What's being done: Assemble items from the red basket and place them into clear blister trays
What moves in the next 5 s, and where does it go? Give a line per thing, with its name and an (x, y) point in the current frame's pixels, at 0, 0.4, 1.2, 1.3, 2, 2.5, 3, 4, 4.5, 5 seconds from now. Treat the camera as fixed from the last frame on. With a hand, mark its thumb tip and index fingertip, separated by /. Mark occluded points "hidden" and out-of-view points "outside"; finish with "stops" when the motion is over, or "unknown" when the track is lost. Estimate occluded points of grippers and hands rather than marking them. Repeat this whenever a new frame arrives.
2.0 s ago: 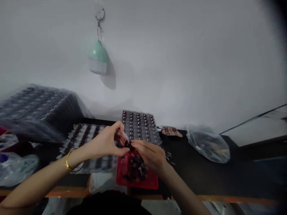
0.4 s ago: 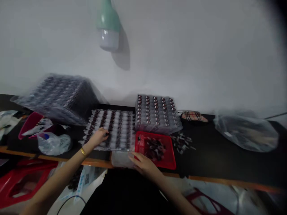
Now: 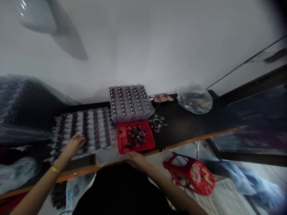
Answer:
small dark insert with clear tab: hidden hidden hidden hidden hidden hidden (136, 131) hidden hidden (148, 135)
left hand: (85, 140)/(86, 140) (86, 141)/(86, 139) (95, 147)/(96, 143) (99, 151)/(100, 146) (108, 169)/(111, 165) (114, 161)/(118, 159) (130, 143)/(131, 140) (131, 98)/(130, 97) (133, 98)/(131, 96) (128, 103)/(130, 100)
right hand: (128, 161)/(123, 158) (137, 136)/(138, 135) (130, 134)/(129, 130) (131, 133)/(130, 130) (131, 140)/(131, 138) (135, 134)/(134, 135) (139, 134)/(135, 131) (152, 158)/(147, 158) unknown

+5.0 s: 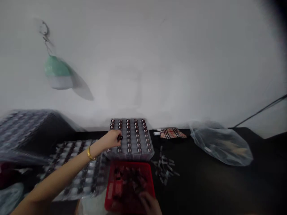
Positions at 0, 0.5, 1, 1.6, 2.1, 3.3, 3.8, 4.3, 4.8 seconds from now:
dark brown plastic casing: (120, 137) (74, 174) (44, 185) (47, 182) (59, 178) (63, 185) (68, 182) hidden hidden
small dark insert with clear tab: (137, 189) (83, 163) (56, 177) (51, 179) (57, 177) hidden hidden hidden hidden
left hand: (119, 140)/(121, 137) (70, 180)/(73, 171) (42, 193)/(40, 180) (46, 192)/(41, 174) (58, 188)/(59, 170) (63, 190)/(66, 186) (66, 186)/(70, 186) (69, 183)/(69, 183) (74, 192)/(76, 188)
right hand: (136, 186)/(134, 190) (86, 165)/(85, 163) (63, 176)/(56, 178) (62, 182)/(47, 185) (67, 182)/(55, 181) outside outside unknown

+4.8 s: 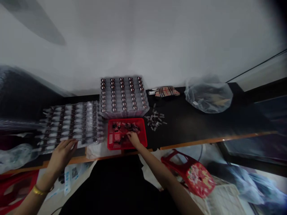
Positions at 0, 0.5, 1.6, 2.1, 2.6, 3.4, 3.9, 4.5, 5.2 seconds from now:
dark brown plastic casing: hidden hidden hidden (133, 89) (132, 89) (53, 137) (39, 146) (36, 147) (37, 149)
small dark insert with clear tab: hidden hidden hidden hidden hidden (64, 126) (45, 138) (40, 142) (38, 146)
left hand: (76, 145)/(78, 142) (91, 157)/(92, 154) (135, 90)/(133, 89) (135, 91)/(134, 88) (133, 90)/(134, 88) (51, 144)/(46, 133) (37, 156)/(31, 139) (35, 156)/(28, 140) (39, 158)/(29, 142)

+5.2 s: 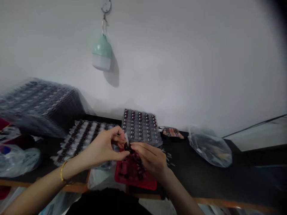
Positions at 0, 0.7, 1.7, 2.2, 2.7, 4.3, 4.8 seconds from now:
dark brown plastic casing: (127, 148) (100, 188) (85, 160) hidden hidden hidden hidden
dark brown plastic casing: hidden hidden hidden hidden hidden (159, 123) (164, 135)
left hand: (127, 154)/(122, 142) (103, 200)/(106, 190) (85, 163)/(86, 162) (86, 165)/(86, 162) (85, 163)/(85, 162) (160, 124)/(159, 122) (164, 138)/(164, 133)
right hand: (139, 150)/(129, 148) (104, 199)/(105, 199) (140, 178)/(139, 176) (141, 172)/(142, 170) (138, 172)/(138, 168) (151, 194)/(148, 195) (177, 143)/(169, 142)

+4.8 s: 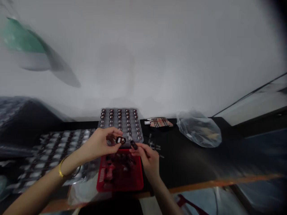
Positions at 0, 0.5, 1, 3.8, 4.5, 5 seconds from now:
dark brown plastic casing: (121, 140) (67, 168) (56, 177) (81, 133) hidden hidden
small dark insert with clear tab: (133, 144) (74, 159) (62, 172) hidden hidden hidden
left hand: (119, 145)/(122, 137) (64, 176)/(58, 164) (55, 185)/(45, 171) (81, 133)/(80, 133) (126, 123)/(126, 123) (134, 116)/(134, 116)
right hand: (138, 147)/(132, 145) (83, 159)/(74, 161) (73, 171)/(60, 172) (114, 174)/(115, 173) (130, 179)/(129, 176) unknown

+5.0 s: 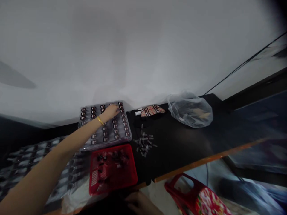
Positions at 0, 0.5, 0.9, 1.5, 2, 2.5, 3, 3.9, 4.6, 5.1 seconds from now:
dark brown plastic casing: (121, 104) (121, 104) (120, 107) (16, 202) outside outside outside outside (17, 211) outside
small dark insert with clear tab: hidden hidden hidden (42, 172) outside outside outside (143, 143) hidden hidden
small dark insert with clear tab: hidden hidden hidden hidden hidden hidden hidden hidden (117, 164) (41, 175)
left hand: (119, 111)/(119, 110) (125, 111)/(124, 109) (119, 112)/(119, 109) (18, 206)/(35, 184) outside outside outside outside/(25, 194) (17, 214)/(36, 184) outside/(23, 194)

